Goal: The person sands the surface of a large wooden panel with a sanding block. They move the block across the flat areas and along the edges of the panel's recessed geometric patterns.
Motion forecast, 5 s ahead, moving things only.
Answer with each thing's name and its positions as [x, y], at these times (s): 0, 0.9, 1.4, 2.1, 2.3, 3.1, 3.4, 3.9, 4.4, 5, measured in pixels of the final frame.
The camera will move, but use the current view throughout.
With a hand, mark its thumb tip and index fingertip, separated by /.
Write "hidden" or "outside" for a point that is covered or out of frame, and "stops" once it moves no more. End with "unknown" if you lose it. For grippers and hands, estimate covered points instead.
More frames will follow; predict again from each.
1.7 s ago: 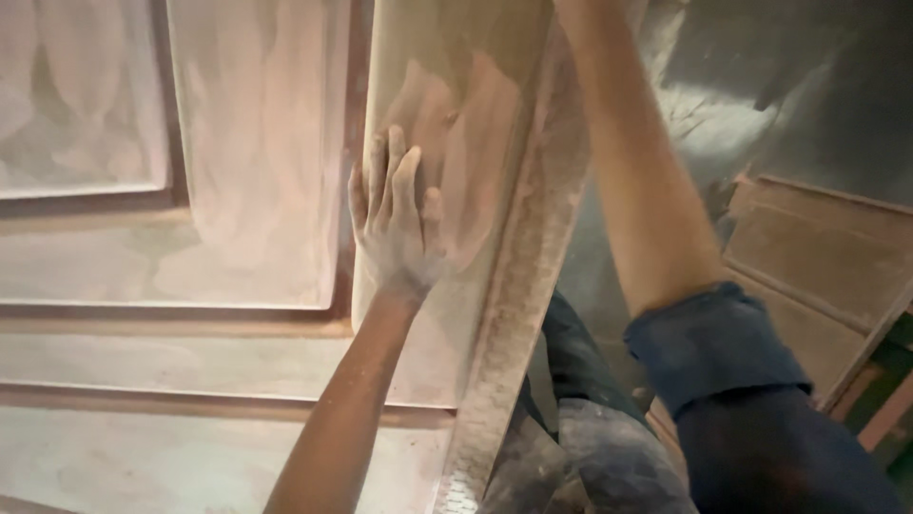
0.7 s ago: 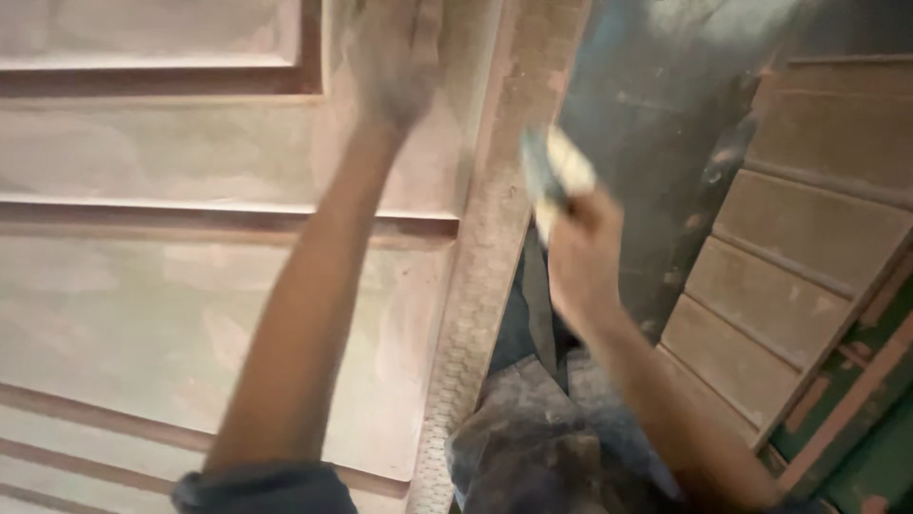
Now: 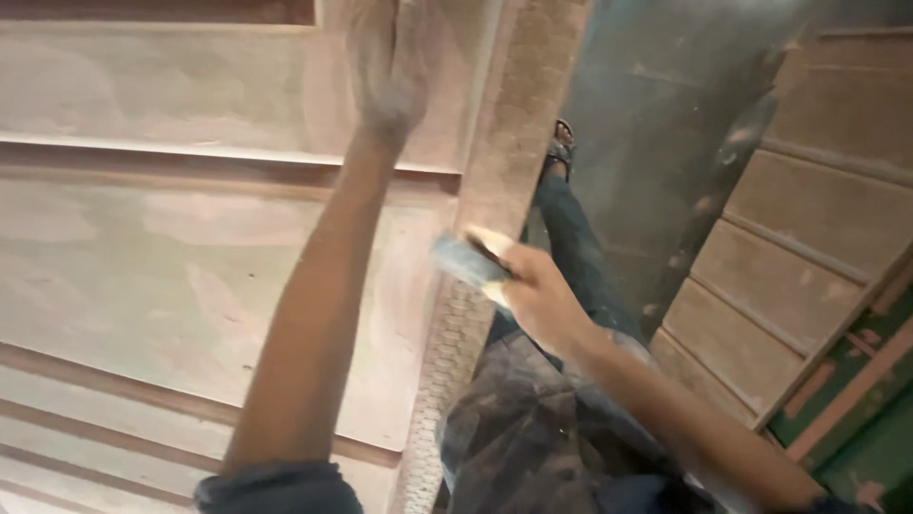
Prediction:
blue-grey sanding block: [468, 261] [680, 114] outside outside outside outside outside outside outside outside
left hand: [419, 0]/[421, 2] outside [494, 43]/outside outside outside outside outside outside outside outside
right hand: [482, 271]/[476, 263] [481, 250]/[457, 241] [861, 40]/[853, 31] outside outside outside outside outside outside outside

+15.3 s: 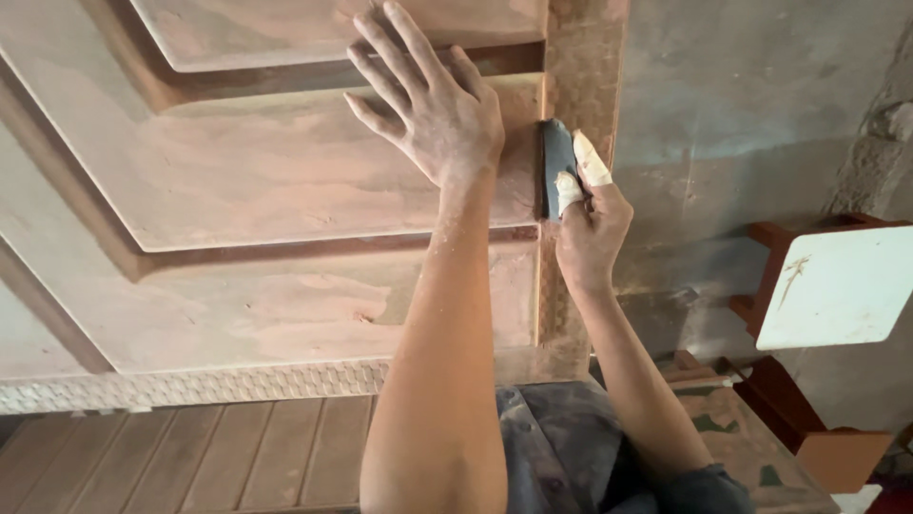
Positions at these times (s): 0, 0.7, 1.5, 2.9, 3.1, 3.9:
blue-grey sanding block: [556, 166] [557, 145] [552, 81] [547, 266] [570, 260] [526, 175]
right hand: [566, 177]/[584, 140] [556, 161]/[573, 118] [559, 141]/[559, 106] [554, 265]/[562, 230] [567, 286]/[575, 261] [518, 192]/[521, 171]

